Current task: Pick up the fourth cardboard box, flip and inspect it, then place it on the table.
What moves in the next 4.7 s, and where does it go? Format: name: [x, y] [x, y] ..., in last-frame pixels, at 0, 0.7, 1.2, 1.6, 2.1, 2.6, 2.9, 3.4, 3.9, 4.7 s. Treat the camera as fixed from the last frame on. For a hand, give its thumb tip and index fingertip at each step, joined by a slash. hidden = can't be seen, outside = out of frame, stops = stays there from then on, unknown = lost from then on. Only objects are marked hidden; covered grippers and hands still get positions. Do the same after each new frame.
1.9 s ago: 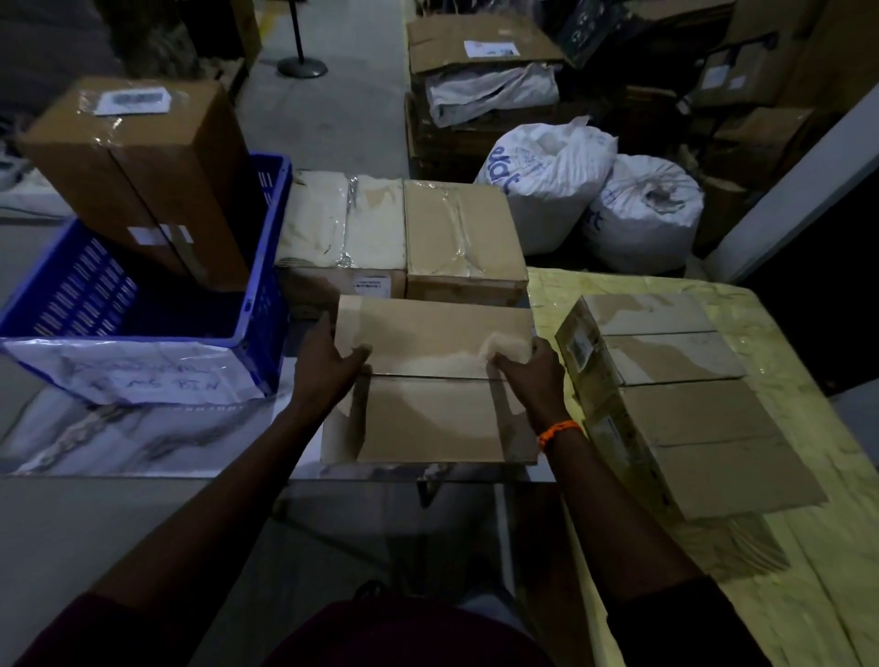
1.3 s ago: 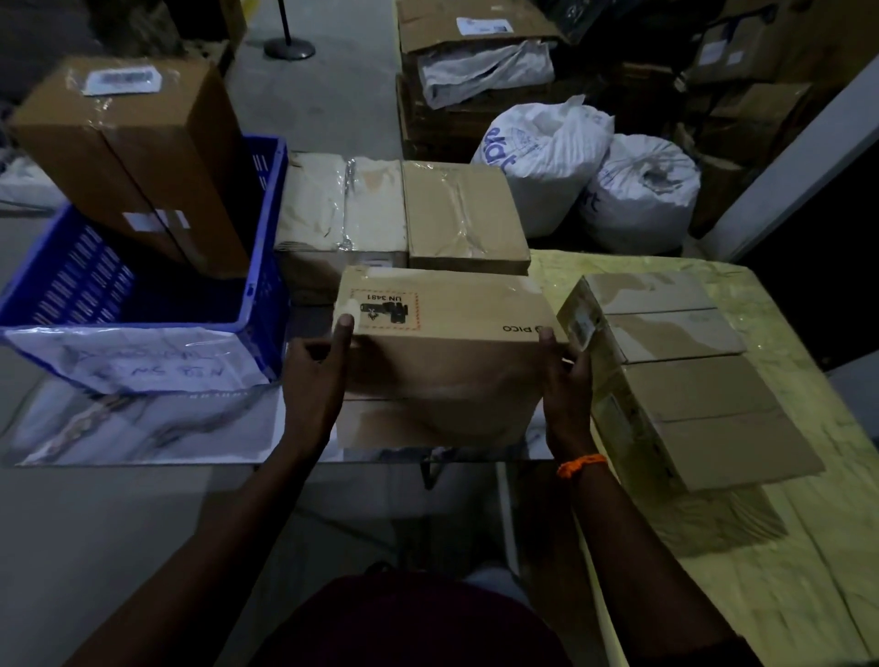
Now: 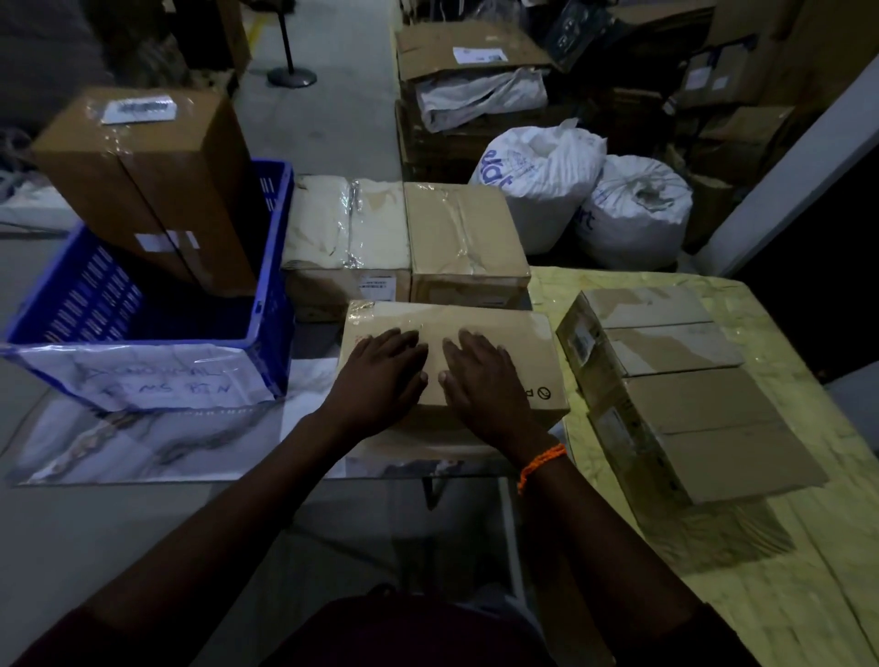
cardboard box with torn pale patches: [450, 374] [450, 373] [454, 380] [451, 368] [456, 388] [455, 384] [455, 381] [458, 379] [456, 379] [512, 366]
left hand: [422, 376]/[421, 354] [400, 388]/[401, 373] [401, 342]/[380, 316] [380, 310]/[349, 298] [378, 375]/[374, 367] [393, 411]/[367, 393] [411, 386]/[381, 350] [430, 375]/[422, 345] [422, 393]/[400, 350] [473, 390]/[444, 349]
right hand: [445, 371]/[449, 342] [498, 384]/[500, 376] [512, 346]/[521, 343] [527, 321]/[536, 328] [541, 374]/[554, 368] [523, 414]/[547, 399] [480, 390]/[499, 354] [447, 369]/[454, 333] [468, 390]/[488, 346] [558, 355]/[575, 317]

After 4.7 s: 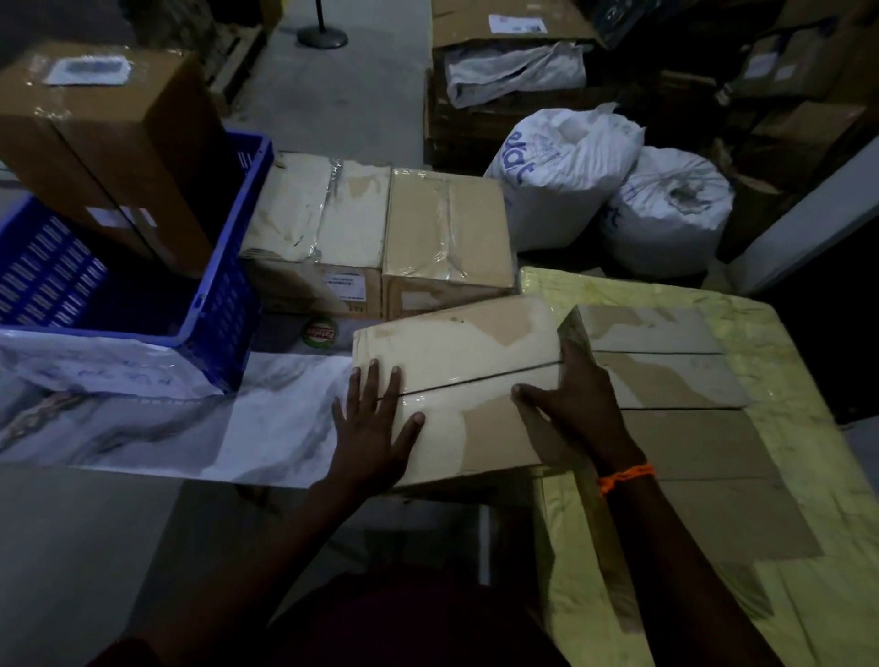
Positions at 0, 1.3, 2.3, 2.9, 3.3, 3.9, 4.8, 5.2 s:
cardboard box with torn pale patches: [464, 396] [390, 375] [382, 385] [420, 417] [394, 489] [406, 458] [428, 367] [393, 377]
left hand: [416, 418]/[394, 367] [355, 367]/[364, 325] [355, 373]/[340, 291] [361, 409]/[329, 351] [325, 409]/[344, 420] [346, 465]/[342, 430] [364, 372]/[327, 322] [330, 409]/[295, 367]
right hand: [515, 391]/[543, 347] [371, 365]/[401, 334] [415, 363]/[496, 325] [470, 436]/[532, 405] [479, 476]/[486, 458] [450, 509]/[488, 477] [485, 406]/[527, 360] [456, 433]/[490, 388]

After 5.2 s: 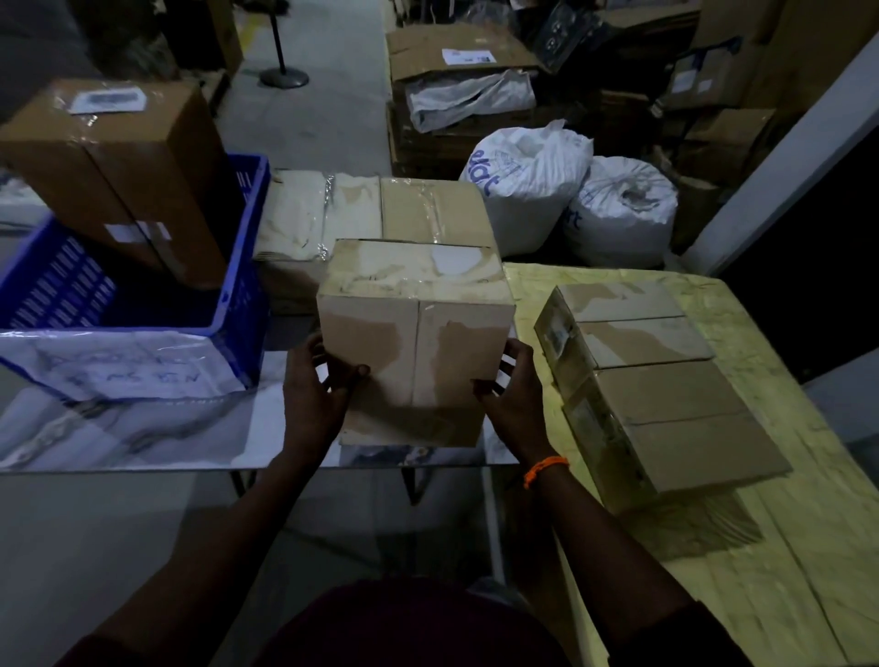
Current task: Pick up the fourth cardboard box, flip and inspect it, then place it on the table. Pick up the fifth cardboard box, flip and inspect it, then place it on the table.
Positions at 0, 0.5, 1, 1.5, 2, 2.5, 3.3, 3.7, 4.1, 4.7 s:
cardboard box with torn pale patches: [415, 340] [420, 341] [418, 340] [417, 342] [423, 346] [484, 316] [465, 186] [457, 189] [446, 193] [451, 209]
left hand: [362, 372]/[327, 339] [349, 380]/[321, 343] [380, 341]/[386, 330] [391, 309]/[390, 282] [397, 313]/[336, 274] [414, 299]/[373, 225] [411, 206]/[391, 129] [414, 206]/[404, 165] [402, 215]/[395, 183] [542, 300]/[545, 288]
right hand: [473, 384]/[499, 341] [472, 384]/[511, 348] [406, 352]/[421, 327] [432, 295]/[446, 278] [446, 300]/[503, 286] [504, 311]/[582, 258] [499, 195]/[548, 139] [498, 213]/[530, 180] [495, 225]/[517, 199] [547, 352]/[585, 304]

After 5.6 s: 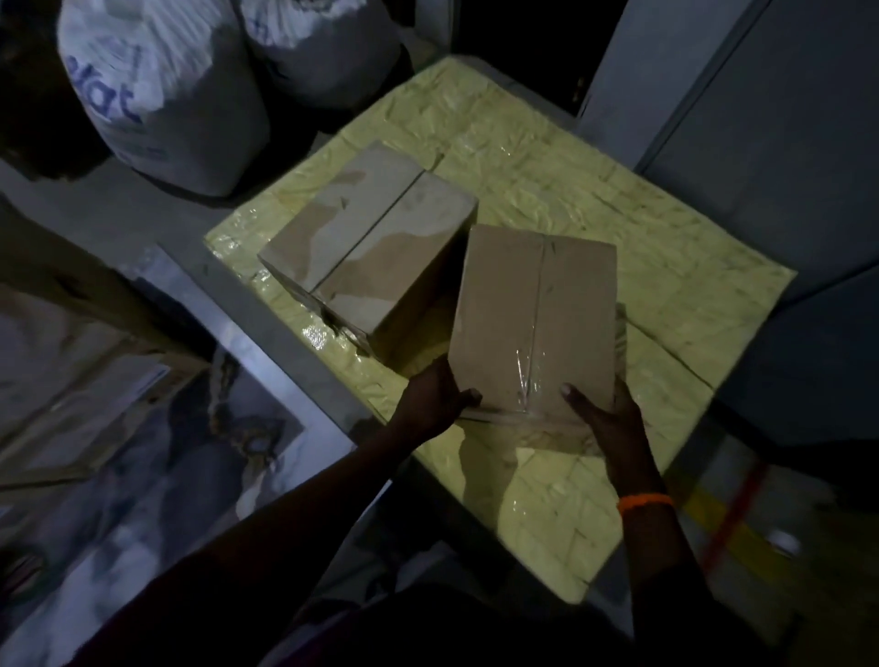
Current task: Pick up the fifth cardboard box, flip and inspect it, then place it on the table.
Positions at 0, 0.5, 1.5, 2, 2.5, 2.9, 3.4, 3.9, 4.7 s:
brown PICO cardboard box with barcode label: [536, 334] [558, 348] [157, 597] [169, 586] [146, 596] [89, 573] [84, 597] [75, 611] outside
left hand: [480, 394]/[456, 354] [471, 426]/[455, 386] outside outside outside outside outside outside outside
right hand: [561, 394]/[595, 365] [614, 451]/[651, 405] [251, 636]/[236, 541] [193, 566]/[187, 495] [177, 583]/[166, 480] [192, 555]/[178, 491] [209, 510]/[198, 518] [15, 564]/[53, 509] outside/[28, 630]

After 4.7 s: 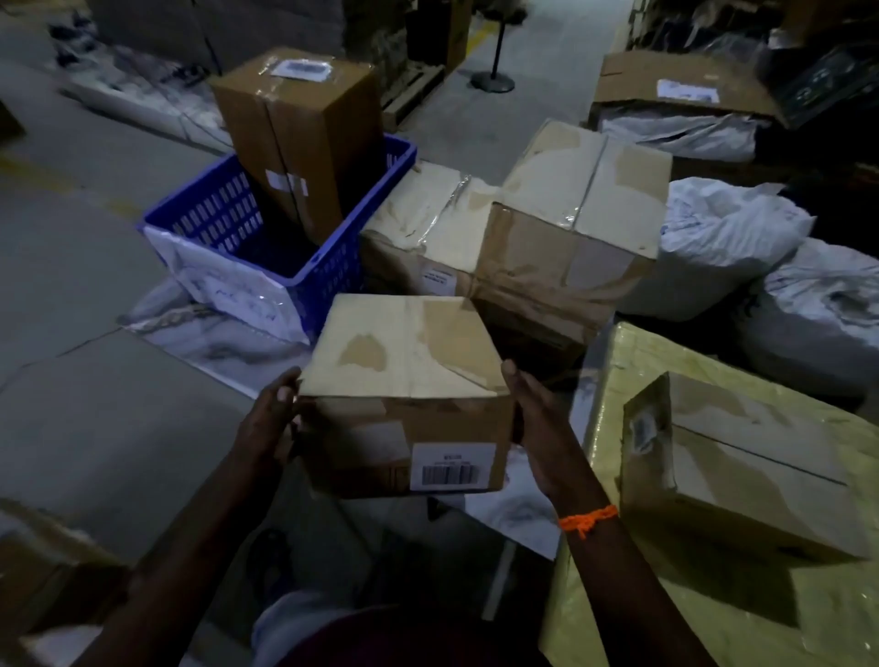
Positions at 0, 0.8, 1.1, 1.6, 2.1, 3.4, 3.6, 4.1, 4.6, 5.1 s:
brown PICO cardboard box with barcode label: [405, 395] [412, 408] [414, 410] [440, 387] [456, 349] [363, 329] [392, 339] [425, 379] [428, 381] [424, 392]
left hand: [301, 387]/[310, 376] [344, 401]/[331, 387] [366, 357]/[351, 344] [385, 342]/[353, 313] [362, 345]/[360, 348] [313, 303]/[305, 262] [286, 314]/[294, 273] [340, 374]/[319, 351] [357, 341]/[346, 322] [294, 337]/[320, 347]
right hand: [504, 363]/[488, 363] [482, 400]/[487, 388] [466, 353]/[470, 348] [510, 334]/[532, 323] [542, 354]/[548, 350] [476, 384]/[475, 378] [476, 377]/[485, 374] [509, 399]/[531, 384] [502, 345]/[512, 336] [526, 352]/[531, 357]

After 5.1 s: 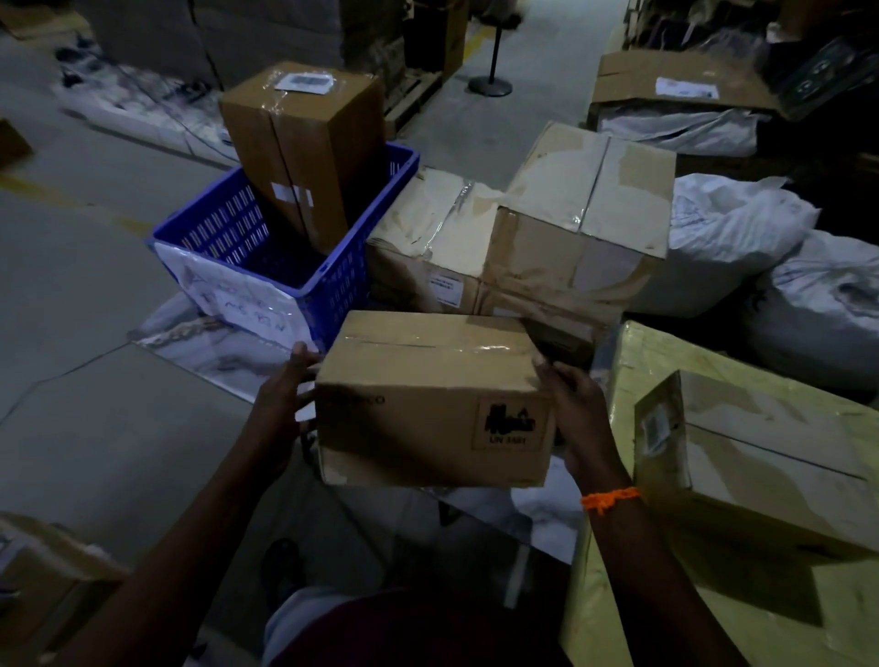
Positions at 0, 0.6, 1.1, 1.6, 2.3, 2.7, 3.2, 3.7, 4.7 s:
brown PICO cardboard box with barcode label: [435, 399] [440, 416] [445, 410] [441, 372] [440, 387] [440, 387] [441, 386] [443, 383] [412, 394]
left hand: [306, 348]/[331, 357] [343, 402]/[344, 399] [373, 355]/[357, 336] [332, 321]/[333, 342] [366, 382]/[349, 340] [429, 395]/[433, 370] [405, 385]/[395, 335] [403, 359]/[343, 313] [332, 427]/[298, 386]
right hand: [536, 356]/[541, 361] [531, 426]/[539, 417] [524, 368]/[538, 354] [538, 357]/[558, 348] [525, 395]/[534, 372] [451, 385]/[457, 358] [486, 378]/[507, 341] [493, 366]/[553, 336] [490, 415]/[508, 400]

